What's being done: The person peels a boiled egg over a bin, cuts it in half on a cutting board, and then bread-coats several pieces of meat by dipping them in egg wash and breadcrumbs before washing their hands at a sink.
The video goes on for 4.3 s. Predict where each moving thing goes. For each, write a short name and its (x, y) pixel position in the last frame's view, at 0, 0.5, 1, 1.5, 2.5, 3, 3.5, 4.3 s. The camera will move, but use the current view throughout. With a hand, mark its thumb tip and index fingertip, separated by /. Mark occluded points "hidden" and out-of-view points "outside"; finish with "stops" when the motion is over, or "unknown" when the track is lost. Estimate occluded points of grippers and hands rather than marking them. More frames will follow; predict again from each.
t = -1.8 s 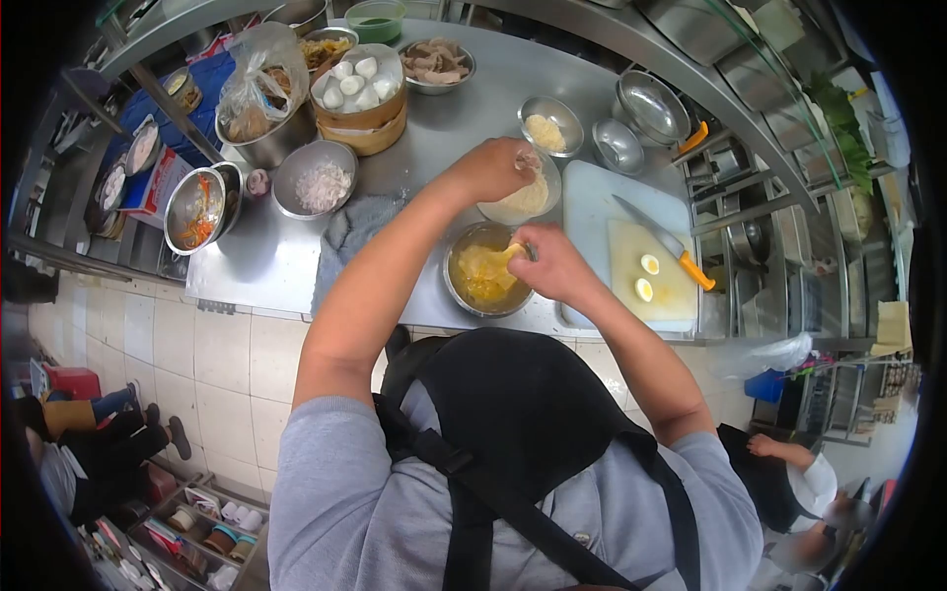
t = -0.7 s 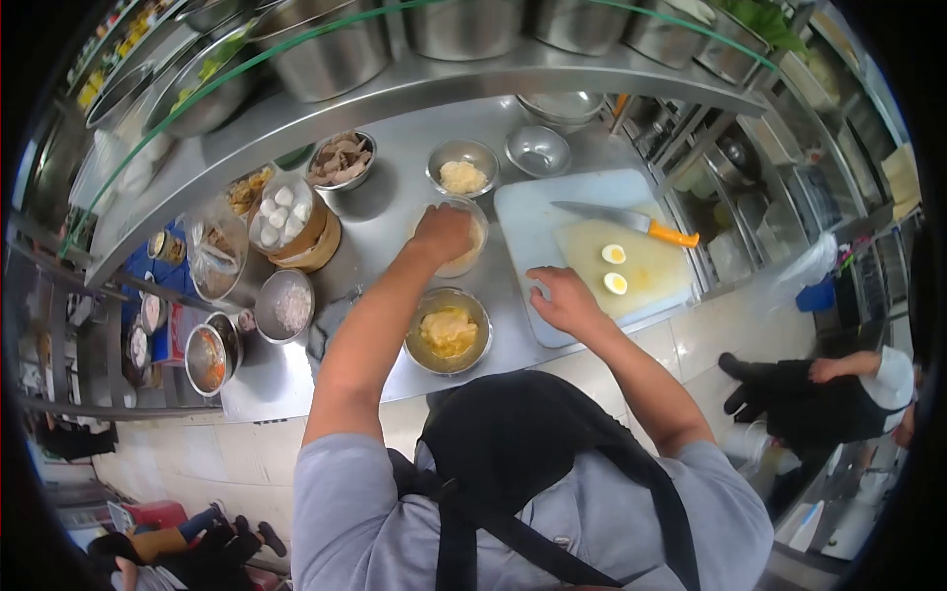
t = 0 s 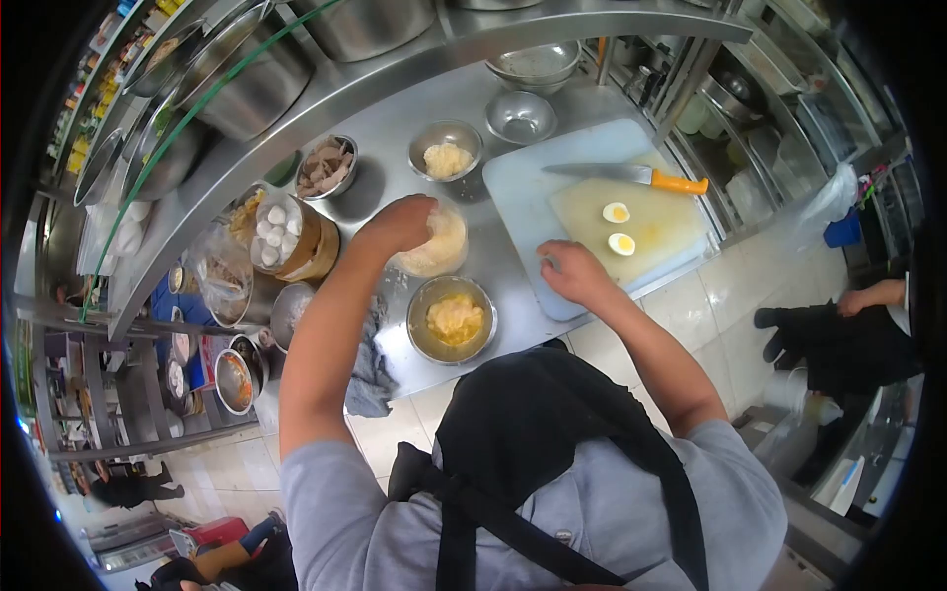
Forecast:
thin slice of meat: (438, 233) (444, 234) (443, 236) (431, 237) (437, 251) (427, 249) (427, 246) (444, 218)
thin slice of meat: (454, 315) (454, 315) (454, 315) (454, 315) (454, 315) (454, 315) (454, 315) (478, 292)
left hand: (425, 239)/(435, 219) (436, 224)/(431, 221) (432, 243)/(422, 226) (412, 260)/(415, 237) (428, 245)/(422, 245) (421, 252)/(412, 239) (418, 248)/(407, 232) (443, 203)/(435, 194)
right hand: (547, 263)/(543, 253) (547, 265)/(545, 253) (550, 263)/(547, 256) (550, 264)/(547, 258) (550, 264)/(548, 258) (549, 263)/(547, 257) (489, 315)/(484, 306) (504, 284)/(497, 271)

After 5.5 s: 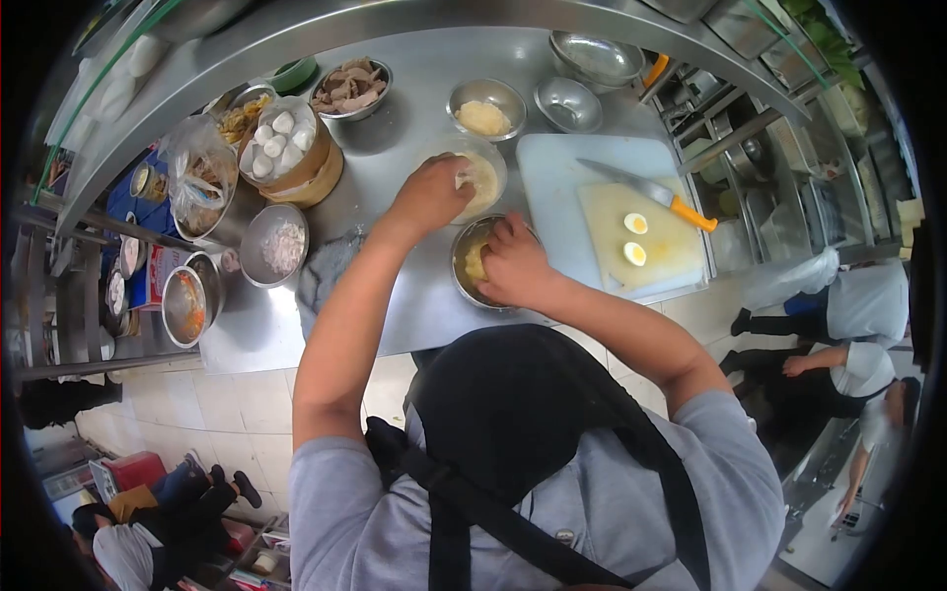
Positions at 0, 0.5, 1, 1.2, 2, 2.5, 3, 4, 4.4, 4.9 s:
thin slice of meat: (476, 259) (471, 254) (487, 244) (489, 243) (453, 168) (461, 176) (468, 182) stops
left hand: (468, 185)/(467, 167) (471, 187)/(470, 169) (461, 175)/(462, 154) (457, 174)/(456, 153) (402, 161)/(402, 142) (483, 163)/(475, 154) (450, 163)/(456, 151) (463, 169)/(452, 165) (473, 177)/(466, 153) (440, 210)/(434, 173)
right hand: (490, 279)/(495, 260) (485, 260)/(493, 248) (503, 238)/(498, 241) (505, 237)/(500, 241) (489, 184)/(473, 166) (570, 233)/(563, 213) (578, 241)/(571, 228) (577, 241)/(574, 234) stops

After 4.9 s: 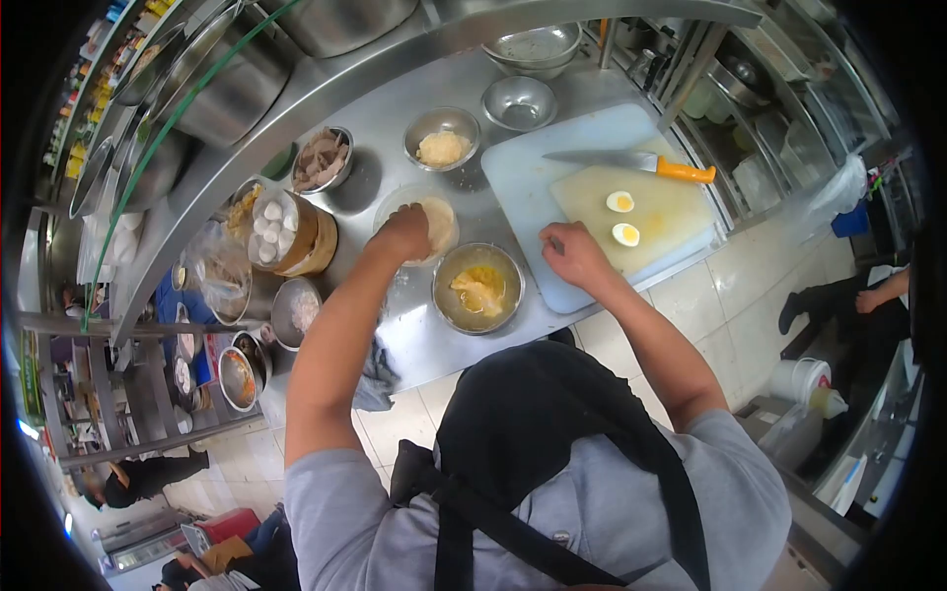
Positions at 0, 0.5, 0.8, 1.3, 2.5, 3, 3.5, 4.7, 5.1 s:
thin slice of meat: (436, 225) (419, 229) (433, 224) (424, 228) (407, 202) (433, 143) stops
thin slice of meat: (476, 291) (476, 291) (476, 291) (476, 291) (476, 291) (476, 291) (463, 293) (470, 262) (403, 192)
left hand: (423, 249)/(411, 215) (412, 219)/(409, 217) (438, 226)/(431, 224) (412, 210)/(417, 215) (393, 197)/(386, 188) (412, 158)/(403, 151) (404, 225)/(397, 215) (403, 220)/(398, 209) (362, 222)/(362, 213)
right hand: (550, 246)/(546, 240) (551, 246)/(547, 240) (551, 246)/(547, 239) (552, 247)/(549, 239) (550, 247)/(547, 239) (503, 279)/(504, 274) (470, 300)/(472, 292) (474, 266)/(471, 269) (404, 210)/(402, 213)

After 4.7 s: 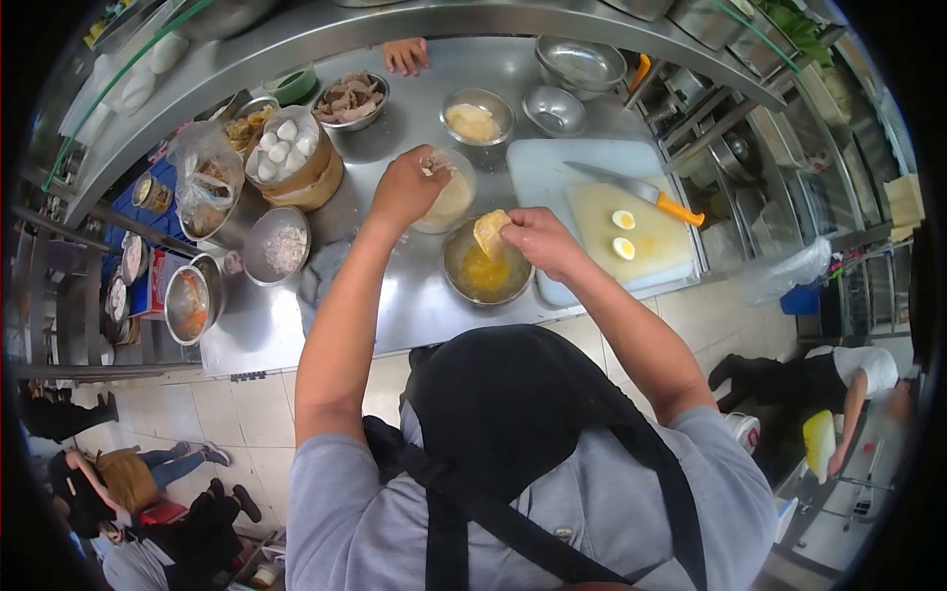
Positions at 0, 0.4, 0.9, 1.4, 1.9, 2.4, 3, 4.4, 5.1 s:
thin slice of meat: (490, 232) (466, 138) (447, 200) (442, 199) (453, 181) (433, 190) (440, 203) (451, 193) (442, 197)
left hand: (444, 171)/(437, 160) (403, 159)/(402, 151) (447, 165)/(444, 152) (445, 185)/(438, 178) (442, 191)/(442, 164) (428, 184)/(420, 175) (454, 185)/(446, 191) (442, 196)/(438, 167) (439, 171)/(433, 165)
right hand: (504, 232)/(496, 236) (481, 149)/(469, 155) (526, 195)/(516, 174) (569, 218)/(563, 209) (565, 221)/(562, 214) stops

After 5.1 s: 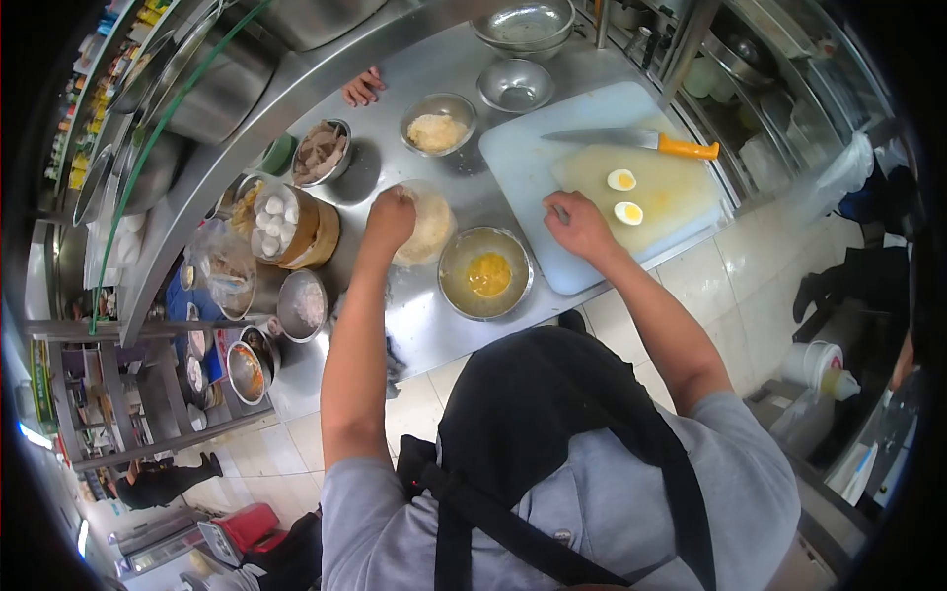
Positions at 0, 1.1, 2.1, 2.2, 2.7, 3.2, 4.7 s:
clear plastic tub of breadcrumbs: (417, 223) (417, 223) (417, 223) (417, 223) (417, 223) (434, 194) (219, 485)
thin slice of meat: (425, 219) (434, 214) (431, 190) (420, 184) (424, 143) (435, 123) hidden
left hand: (409, 199)/(406, 192) (417, 199)/(408, 194) (433, 200)/(426, 187) (424, 194)/(419, 183) (414, 134)/(415, 126) (366, 172)/(372, 163) (335, 518)/(342, 515)
right hand: (550, 213)/(548, 204) (551, 214)/(547, 204) (551, 216)/(546, 206) (550, 215)/(546, 205) (552, 217)/(549, 207) (482, 173)/(482, 175) (210, 449)/(214, 451)

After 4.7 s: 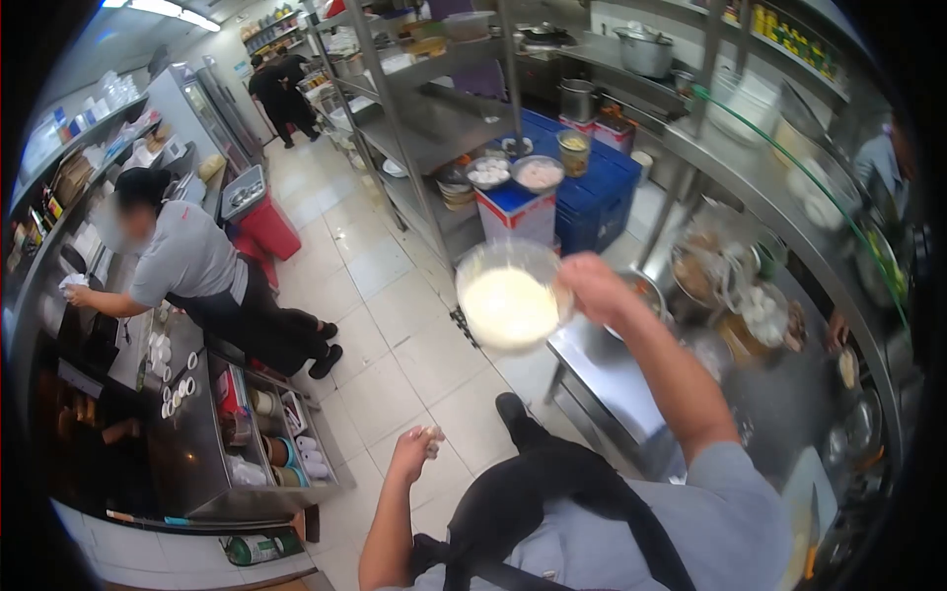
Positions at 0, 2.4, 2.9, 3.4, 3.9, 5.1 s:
clear plastic tub of breadcrumbs: (511, 295) hidden (383, 67) hidden hidden hidden
steel bowl of egg wash: hidden (741, 506) (490, 283) (349, 74) (380, 49) hidden
left hand: (435, 429)/(439, 434) (394, 309)/(400, 307) (368, 276)/(368, 282) (310, 318)/(313, 315) (310, 325)/(312, 324) (495, 155)/(497, 161)
right hand: (558, 273)/(556, 282) (716, 524)/(723, 530) (483, 282)/(511, 273) (349, 73)/(355, 72) (367, 54)/(383, 59) (533, 72)/(531, 75)

